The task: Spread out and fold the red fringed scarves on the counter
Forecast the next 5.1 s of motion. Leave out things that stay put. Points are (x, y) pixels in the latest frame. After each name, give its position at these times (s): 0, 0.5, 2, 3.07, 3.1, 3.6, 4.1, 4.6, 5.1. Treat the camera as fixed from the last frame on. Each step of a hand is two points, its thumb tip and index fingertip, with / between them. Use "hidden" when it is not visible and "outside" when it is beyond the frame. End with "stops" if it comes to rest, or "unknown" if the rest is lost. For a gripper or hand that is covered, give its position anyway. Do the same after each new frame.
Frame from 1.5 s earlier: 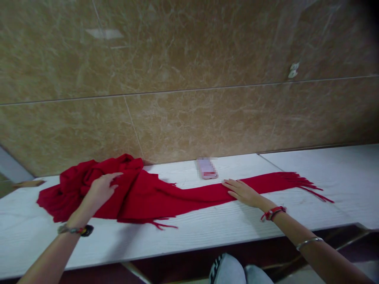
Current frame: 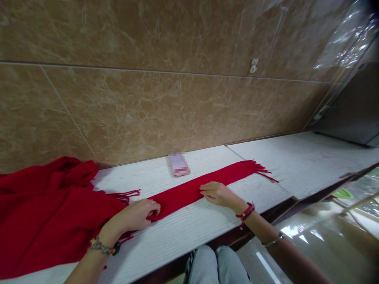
red fringed scarf: (175, 199) (175, 198) (178, 197) (179, 196) (179, 196) (183, 193) stops
left hand: (148, 218)/(153, 220) (155, 217)/(153, 217) (165, 202)/(175, 194) (175, 203)/(177, 191) (176, 204)/(177, 191) (175, 204)/(174, 190) (179, 204)/(176, 189) stops
right hand: (205, 196)/(199, 195) (203, 200)/(194, 191) (187, 197)/(182, 185) (187, 200)/(180, 188) (187, 201)/(180, 189) (226, 175)/(219, 171) (196, 191)/(190, 179) (224, 177)/(218, 170) (204, 190)/(198, 179)

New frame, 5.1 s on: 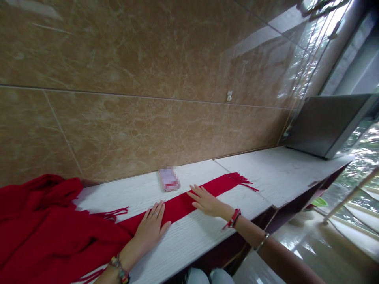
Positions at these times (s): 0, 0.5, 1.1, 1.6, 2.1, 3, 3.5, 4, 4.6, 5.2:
red fringed scarf: (175, 208) (169, 211) (155, 219) (169, 212) (180, 208) (180, 205) (180, 204) (185, 193) (209, 188) (201, 195)
left hand: (170, 222)/(165, 206) (158, 231)/(164, 227) (131, 245)/(137, 239) (161, 225)/(164, 211) (186, 207)/(191, 202) (191, 189)/(193, 190) (189, 190)/(192, 191) (200, 170)/(202, 168) (228, 164)/(228, 163) (224, 182)/(222, 175)
right hand: (194, 203)/(189, 192) (185, 216)/(178, 205) (169, 228)/(162, 223) (185, 206)/(183, 192) (208, 203)/(205, 203) (200, 204)/(195, 202) (199, 202)/(197, 202) (210, 184)/(206, 182) (238, 173)/(233, 172) (235, 178)/(234, 180)

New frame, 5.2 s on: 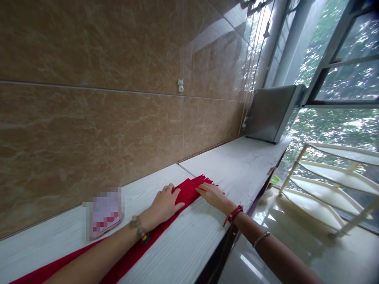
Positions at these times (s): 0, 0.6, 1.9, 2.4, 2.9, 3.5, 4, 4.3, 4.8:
red fringed scarf: (151, 233) (129, 234) (111, 252) (104, 262) outside outside outside outside outside
left hand: (182, 203)/(180, 192) (120, 246)/(142, 235) (135, 249)/(148, 237) (129, 260)/(136, 247) outside outside outside outside outside
right hand: (198, 190)/(197, 192) (199, 192)/(199, 194) (175, 219)/(173, 214) (175, 220)/(174, 220) outside/(98, 280) (113, 280)/outside outside (109, 263)/(103, 256) (122, 234)/(123, 235)

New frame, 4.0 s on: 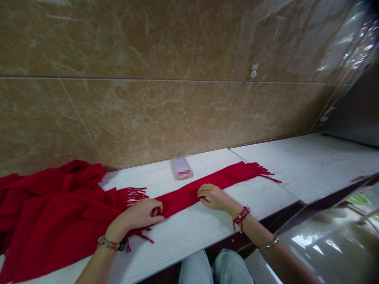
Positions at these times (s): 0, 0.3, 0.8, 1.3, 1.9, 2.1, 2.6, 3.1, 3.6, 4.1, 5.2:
red fringed scarf: (176, 201) (177, 199) (178, 194) (179, 189) (174, 191) (174, 191) (174, 192) (178, 190) (178, 191) (178, 191) (181, 190)
left hand: (162, 215)/(161, 216) (161, 199)/(163, 196) (156, 194)/(160, 188) (164, 204)/(170, 199) (143, 200)/(150, 201) (143, 195)/(145, 198) (137, 211)/(143, 206) (163, 202)/(164, 194) (159, 204)/(162, 198) (156, 206)/(161, 208) (179, 202)/(181, 192)
right hand: (201, 198)/(197, 200) (196, 188)/(191, 184) (195, 179)/(195, 181) (194, 185)/(191, 182) (194, 194)/(191, 189) (195, 194)/(192, 192) (197, 193)/(193, 193) (198, 192)/(193, 192) (199, 191)/(194, 191) (200, 193)/(195, 194) (195, 199)/(187, 190)

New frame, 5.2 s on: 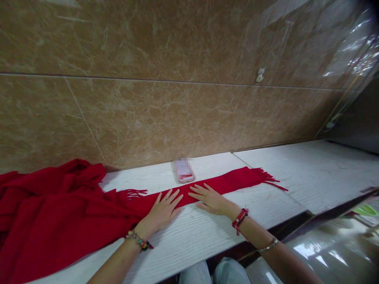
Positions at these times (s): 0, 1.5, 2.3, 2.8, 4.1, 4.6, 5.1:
red fringed scarf: (184, 194) (182, 195) (185, 194) (182, 195) (169, 201) stops
left hand: (181, 208)/(183, 196) (175, 207)/(167, 191) (176, 209)/(163, 197) (175, 208)/(173, 196) (149, 202)/(153, 193) (164, 207)/(165, 193) (159, 216)/(166, 202)
right hand: (197, 205)/(190, 195) (206, 188)/(204, 179) (224, 182)/(220, 173) (194, 202)/(189, 191) (177, 190)/(177, 189) (179, 195)/(173, 191) (180, 204)/(174, 192)

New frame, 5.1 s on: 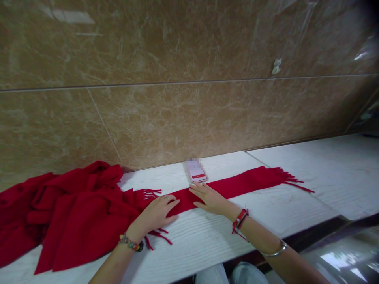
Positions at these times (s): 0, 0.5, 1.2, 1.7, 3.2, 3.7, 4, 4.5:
red fringed scarf: (185, 200) (179, 201) (179, 200) (181, 200) (188, 199) (189, 199) (193, 196) (199, 194)
left hand: (175, 215)/(181, 201) (159, 193)/(163, 191) (141, 198)/(153, 197) (131, 213)/(147, 209) (181, 218)/(188, 210) (184, 217)/(184, 204) (186, 207)/(188, 194) (181, 210)/(185, 196)
right hand: (195, 204)/(188, 191) (190, 201)/(185, 195) (197, 197)/(189, 196) (202, 200)/(190, 199) (203, 203)/(195, 192) (210, 198)/(203, 187) (204, 199)/(197, 187) (232, 183)/(227, 174)

